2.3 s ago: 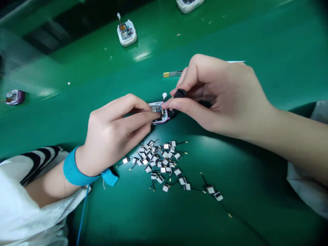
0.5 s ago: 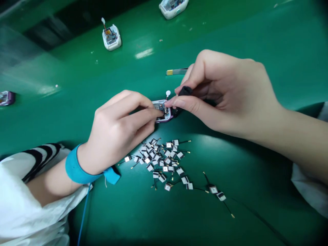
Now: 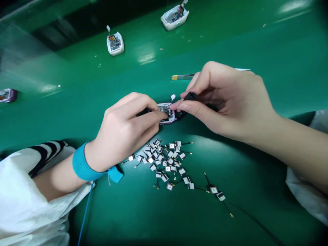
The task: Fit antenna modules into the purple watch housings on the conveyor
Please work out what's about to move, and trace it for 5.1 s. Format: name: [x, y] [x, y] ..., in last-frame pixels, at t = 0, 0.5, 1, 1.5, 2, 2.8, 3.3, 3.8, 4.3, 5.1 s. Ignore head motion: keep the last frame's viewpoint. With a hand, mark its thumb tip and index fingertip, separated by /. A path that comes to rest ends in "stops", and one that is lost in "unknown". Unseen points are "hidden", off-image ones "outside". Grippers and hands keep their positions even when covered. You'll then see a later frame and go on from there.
black pressing tool: [190, 97] [190, 97] [191, 97] [191, 97] [191, 97] [191, 96] [190, 96] [190, 96] [189, 95] [183, 106]
right hand: [179, 111]/[195, 103] [180, 109]/[195, 104] [181, 110]/[197, 104] [182, 110]/[198, 104] [182, 109]/[197, 103] [180, 106]/[195, 102] [182, 104]/[196, 101] [179, 105]/[195, 102] [175, 106]/[192, 103] [175, 110]/[194, 115]

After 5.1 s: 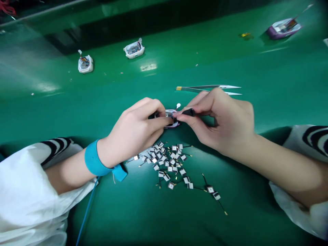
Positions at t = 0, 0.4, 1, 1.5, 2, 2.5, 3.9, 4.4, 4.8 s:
purple watch housing: [171, 118] [171, 118] [176, 132] [178, 125] [184, 133] [184, 122] [93, 139] [28, 95] [7, 81]
white watch housing: [86, 65] [86, 65] [86, 65] [86, 65] [86, 65] [86, 65] [86, 65] [75, 79] [66, 63]
black pressing tool: [188, 113] [189, 114] [256, 74] hidden hidden hidden hidden hidden hidden
left hand: [167, 123]/[169, 127] [165, 122]/[169, 127] [163, 125]/[186, 98] [177, 137]/[195, 94] [185, 147]/[205, 86] [185, 138]/[193, 77] [99, 140]/[44, 84] unknown
right hand: [181, 116]/[196, 121] [182, 117]/[197, 124] [220, 98]/[234, 95] [186, 124]/[185, 129] [188, 124]/[189, 127] [196, 116]/[188, 116] [64, 131]/[70, 129] [45, 80]/[43, 74] [54, 71]/[56, 61]

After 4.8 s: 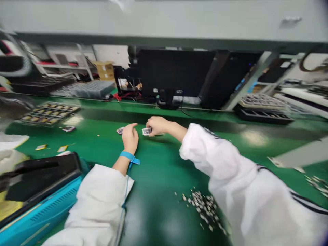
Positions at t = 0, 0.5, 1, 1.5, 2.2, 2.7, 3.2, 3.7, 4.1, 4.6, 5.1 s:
white watch housing: [147, 131] [179, 168] [179, 168] [179, 168] [180, 168] stops
white watch housing: [190, 138] [190, 138] [170, 139] [191, 156] stops
small antenna module with lead: hidden hidden hidden [194, 188] [181, 168] stops
left hand: [142, 132]/[140, 129] [196, 195]/[202, 199] [201, 201]/[202, 195] [197, 193]/[194, 187] [180, 173]/[182, 171] [180, 172]/[182, 171] [182, 173]/[183, 173] [181, 172]/[184, 172] [180, 173]/[183, 172] [180, 173]/[183, 172] [184, 171]/[183, 173]
right hand: [149, 136]/[149, 132] [173, 153]/[170, 144] [168, 142]/[166, 133] [191, 161]/[187, 151] [182, 174]/[180, 163] [183, 174]/[181, 166] [184, 174]/[182, 167] [184, 173]/[182, 167] [185, 173]/[182, 166] [185, 172]/[182, 166] [196, 163]/[190, 164]

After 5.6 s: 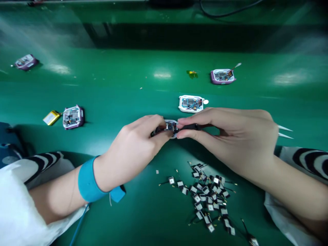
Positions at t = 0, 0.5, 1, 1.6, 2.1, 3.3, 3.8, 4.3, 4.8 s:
white watch housing: [170, 128] [167, 130] [166, 130] [162, 149] [166, 145] [172, 142] [172, 136] [172, 137] [169, 135]
black pressing tool: [191, 127] [187, 134] hidden hidden hidden hidden hidden hidden hidden
left hand: [168, 134]/[166, 137] [167, 133]/[163, 139] [166, 135]/[165, 137] [165, 156]/[180, 117] [168, 151]/[177, 115] [164, 149]/[174, 109] [167, 148]/[167, 106] [173, 152]/[166, 111] [170, 149]/[166, 114]
right hand: [179, 132]/[182, 126] [180, 133]/[176, 135] [179, 128]/[177, 131] [177, 144]/[171, 141] [177, 144]/[176, 140] [177, 133]/[170, 133] [182, 124]/[173, 128] [173, 124]/[174, 127] [176, 133]/[176, 130]

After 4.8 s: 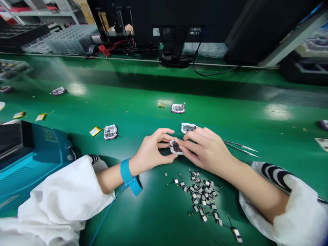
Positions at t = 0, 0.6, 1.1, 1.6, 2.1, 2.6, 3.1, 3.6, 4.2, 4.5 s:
white watch housing: [177, 147] [180, 153] [171, 128] [146, 104] stops
purple watch housing: [178, 108] [178, 108] [178, 108] [171, 106] [180, 142] [181, 143] [183, 142] [190, 142] stops
small antenna module with lead: hidden hidden hidden [176, 182] [180, 183] [169, 156] [172, 152] [185, 145] stops
left hand: [177, 157]/[175, 134] [177, 161]/[177, 137] [167, 134]/[162, 115] [172, 136]/[178, 134] [180, 184]/[178, 184] [166, 158]/[169, 158] [166, 156]/[171, 153] [181, 150]/[183, 149] stops
right hand: [181, 146]/[181, 145] [180, 145]/[180, 147] [178, 121]/[172, 118] [170, 113]/[171, 95] [179, 149]/[177, 132] [178, 150]/[177, 136] [183, 147]/[180, 136] [188, 152]/[183, 134] [187, 151]/[184, 137] [187, 150]/[183, 138]

